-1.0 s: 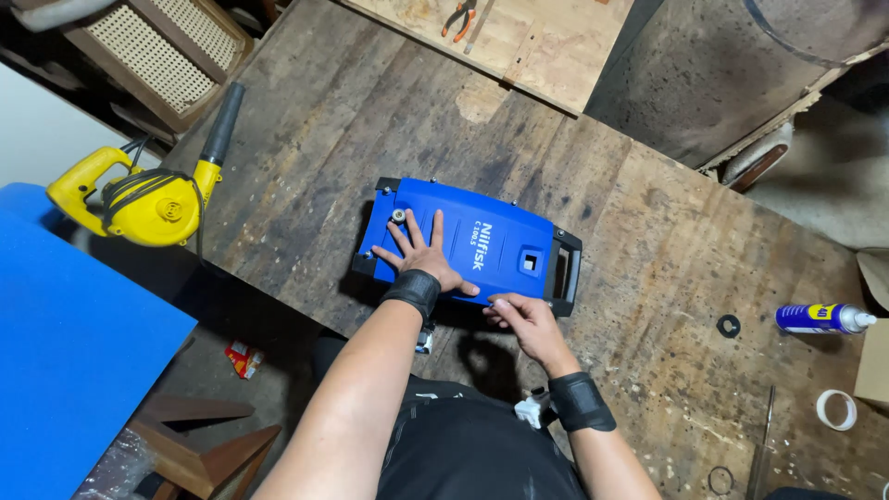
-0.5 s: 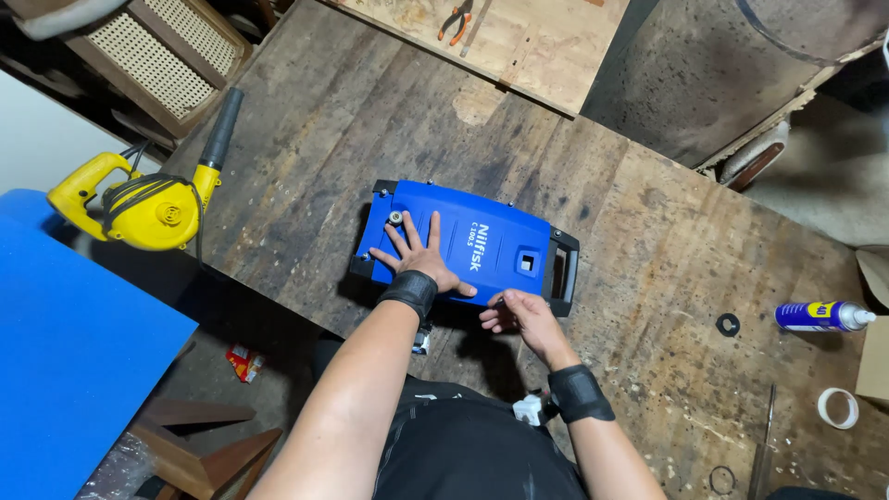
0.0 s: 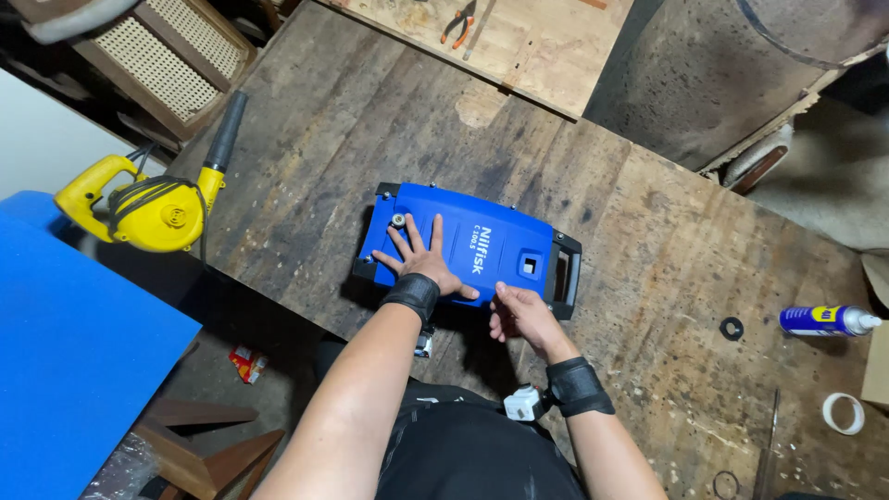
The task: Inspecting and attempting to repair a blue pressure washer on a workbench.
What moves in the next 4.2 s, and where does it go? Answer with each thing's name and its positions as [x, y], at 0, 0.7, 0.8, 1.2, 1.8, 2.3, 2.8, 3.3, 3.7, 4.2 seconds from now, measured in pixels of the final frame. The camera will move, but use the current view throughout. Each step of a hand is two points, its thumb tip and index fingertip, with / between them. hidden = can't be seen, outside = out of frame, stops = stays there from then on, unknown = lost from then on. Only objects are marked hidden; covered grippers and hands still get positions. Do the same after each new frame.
right hand: [500, 283]/[494, 309] [501, 314]/[495, 303] [506, 311]/[497, 300] [492, 319]/[499, 317] [498, 311]/[485, 308] [491, 326]/[486, 314] [495, 291]/[488, 304] [502, 309]/[484, 313] [500, 306]/[489, 313] [505, 297]/[491, 305]

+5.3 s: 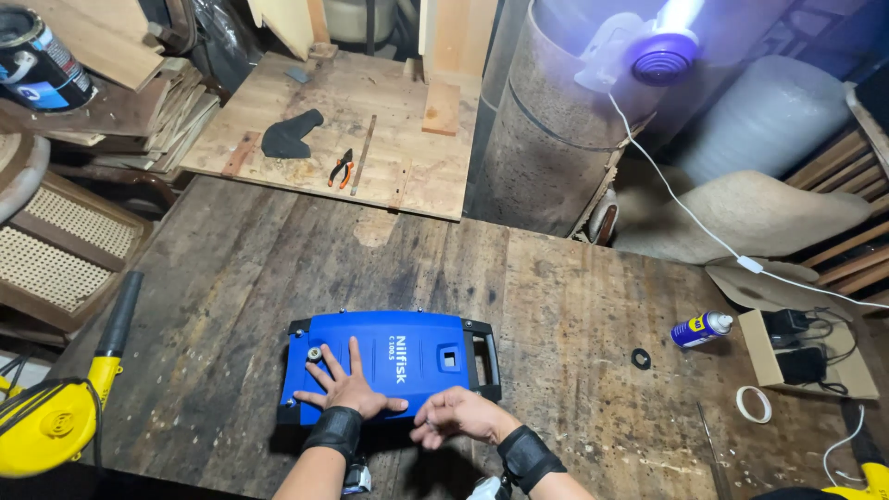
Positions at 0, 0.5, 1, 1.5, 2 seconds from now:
right hand: [428, 411]/[419, 419] [436, 429]/[420, 424] [445, 411]/[446, 407] [437, 419]/[433, 414] [440, 417]/[431, 417]

